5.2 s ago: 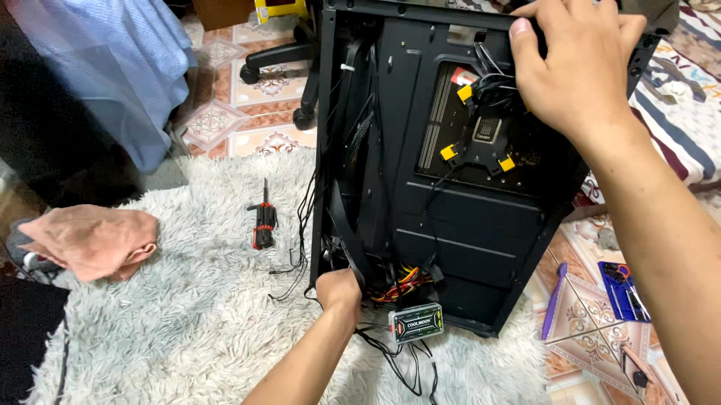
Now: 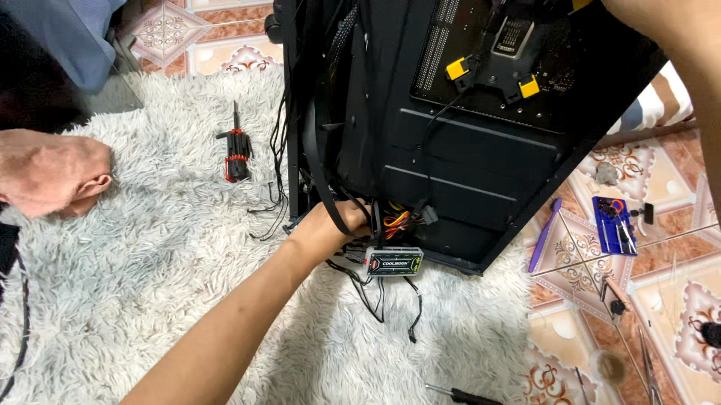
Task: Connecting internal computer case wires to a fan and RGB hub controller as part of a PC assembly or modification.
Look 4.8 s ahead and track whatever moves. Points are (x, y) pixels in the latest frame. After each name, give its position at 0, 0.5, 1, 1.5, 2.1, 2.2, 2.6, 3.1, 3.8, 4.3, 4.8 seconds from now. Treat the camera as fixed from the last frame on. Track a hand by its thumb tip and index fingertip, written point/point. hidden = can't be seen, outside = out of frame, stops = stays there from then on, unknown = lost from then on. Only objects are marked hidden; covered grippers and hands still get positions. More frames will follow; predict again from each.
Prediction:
black computer case: hidden hidden (456, 91) (476, 97) (482, 103) (483, 102) (478, 99) (472, 104) (462, 95) (462, 96) (467, 99)
bundle of thin black wires: (277, 141) (277, 141) (277, 141) (277, 141) (301, 68) (300, 83) (290, 63) (277, 131) (151, 111) (243, 120) (243, 120)
wide flat black ribbon cable: (318, 174) (315, 174) (327, 160) (327, 160) (327, 160) (327, 160) (327, 160) (327, 160) (327, 160) (327, 160) (333, 161)
left hand: (370, 222)/(369, 217) (347, 228)/(356, 214) (346, 210)/(351, 203) (308, 165)/(304, 151) (317, 55)/(312, 27) (333, 64)/(333, 44) (314, 34)/(309, 14) (304, 127)/(298, 86) (164, 144)/(160, 112) (218, 147)/(220, 132) (322, 166)/(317, 156)

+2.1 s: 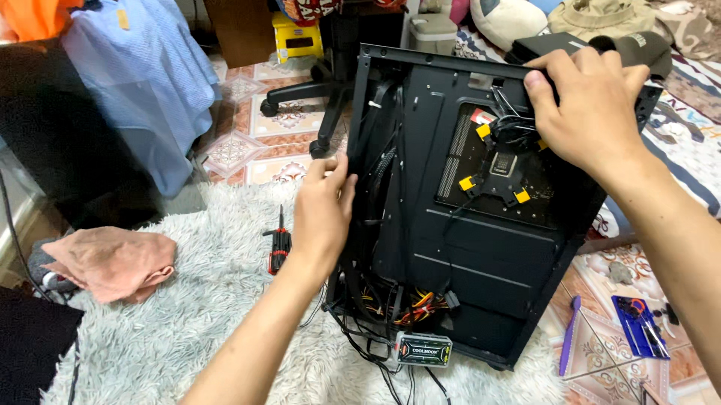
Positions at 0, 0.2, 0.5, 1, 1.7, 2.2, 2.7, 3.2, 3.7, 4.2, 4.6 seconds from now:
black computer case: (473, 208) (474, 207) (470, 205) (467, 207) (459, 201) (459, 202) (463, 204) (458, 202) (465, 204) stops
bundle of thin black wires: (341, 186) (340, 195) (338, 185) (321, 227) (242, 213) (303, 220) (303, 220) (303, 220) (324, 201) (341, 189) (342, 165)
wide flat black ribbon cable: (351, 253) (351, 253) (351, 253) (351, 253) (351, 253) (351, 253) (356, 250) (353, 236) (347, 238) (354, 240) (354, 241)
left hand: (352, 176)/(349, 159) (362, 182)/(362, 169) (352, 166)/(349, 154) (337, 224)/(335, 195) (233, 234)/(234, 211) (272, 237)/(275, 226) (350, 254)/(345, 246) (346, 208)/(327, 220) (345, 196)/(333, 181) (347, 198)/(339, 193) (350, 202)/(338, 164)

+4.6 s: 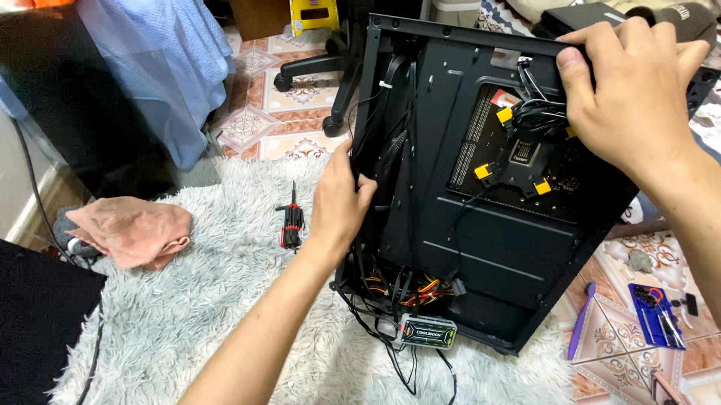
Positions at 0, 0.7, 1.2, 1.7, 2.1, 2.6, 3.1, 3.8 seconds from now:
bundle of thin black wires: (350, 152) (325, 198) stops
wide flat black ribbon cable: (365, 219) (356, 224) (359, 221) (361, 216) (365, 201) stops
left hand: (361, 181)/(349, 142) (347, 223)/(316, 198) (353, 205)/(326, 179) (368, 232)/(373, 233) (367, 201)/(378, 211) (374, 201)/(371, 212) (381, 212)/(386, 231) (384, 203)/(373, 237)

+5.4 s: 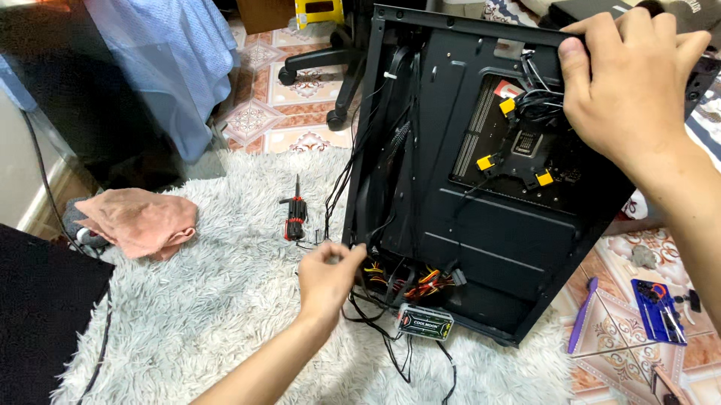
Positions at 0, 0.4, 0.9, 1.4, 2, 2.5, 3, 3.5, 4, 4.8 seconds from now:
black computer case: (490, 177) (488, 176) (484, 175) (485, 174) (486, 172) (510, 152) (486, 154) (471, 156) (456, 159) (463, 163)
bundle of thin black wires: (339, 186) (339, 186) (339, 186) (318, 141) (365, 90) (417, 85) (388, 84) (311, 95) (291, 110) (306, 122)
narrow black connector cable: (358, 281) (359, 306) (359, 306) (359, 306) (359, 306) (359, 306) (359, 306) (359, 306) (352, 274) (346, 269)
left hand: (361, 250)/(353, 254) (381, 219)/(379, 209) (373, 183)/(357, 186) (366, 169)/(360, 160) (381, 144)/(347, 139) (387, 136)/(369, 141) (371, 144)/(356, 154) (368, 147)/(360, 147) (361, 149)/(363, 144) (368, 148)/(356, 152)

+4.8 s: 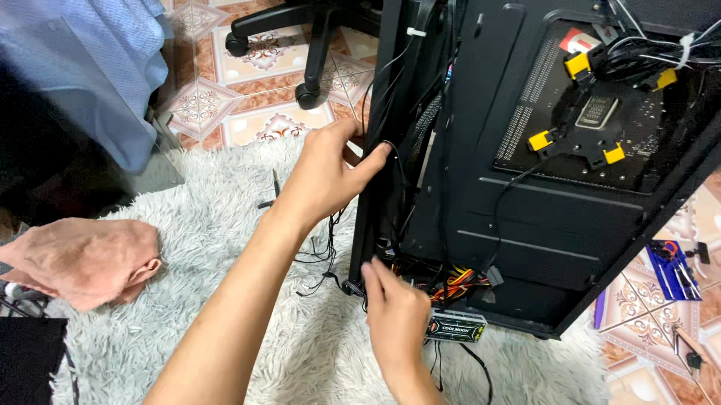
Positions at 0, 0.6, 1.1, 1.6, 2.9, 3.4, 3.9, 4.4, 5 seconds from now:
black computer case: (524, 158) (524, 162) (521, 170) (514, 174) (481, 200) (475, 201) (485, 198) stops
Coolmoon RGB hub controller: (455, 326) (455, 326) (449, 316) (449, 332) (471, 336) (435, 330) (437, 334) (529, 350) (493, 334)
narrow black connector cable: (365, 295) (388, 327) (374, 317) (359, 332) (442, 379) (416, 384) outside (452, 370) (439, 349)
right hand: (367, 271)/(372, 261) (393, 337)/(395, 321) (368, 356)/(374, 343) (365, 347)/(362, 328) outside (428, 391)/(437, 391) (448, 359)/(456, 334) (526, 353)/(562, 355) (517, 362)/(503, 343)

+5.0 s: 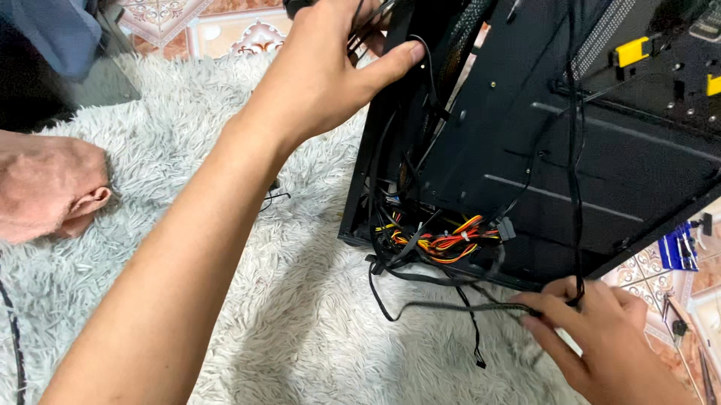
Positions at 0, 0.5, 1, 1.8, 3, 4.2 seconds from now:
Coolmoon RGB hub controller: (538, 299) (510, 281) (510, 281) (510, 281) (510, 281) hidden
narrow black connector cable: (439, 306) (373, 308) (401, 298) (394, 325) (366, 293) (518, 171)
right hand: (527, 325)/(513, 303) (407, 357)/(379, 317) (416, 337)/(407, 345) (395, 291)/(384, 292) (367, 305)/(341, 319) (500, 234)/(513, 229)

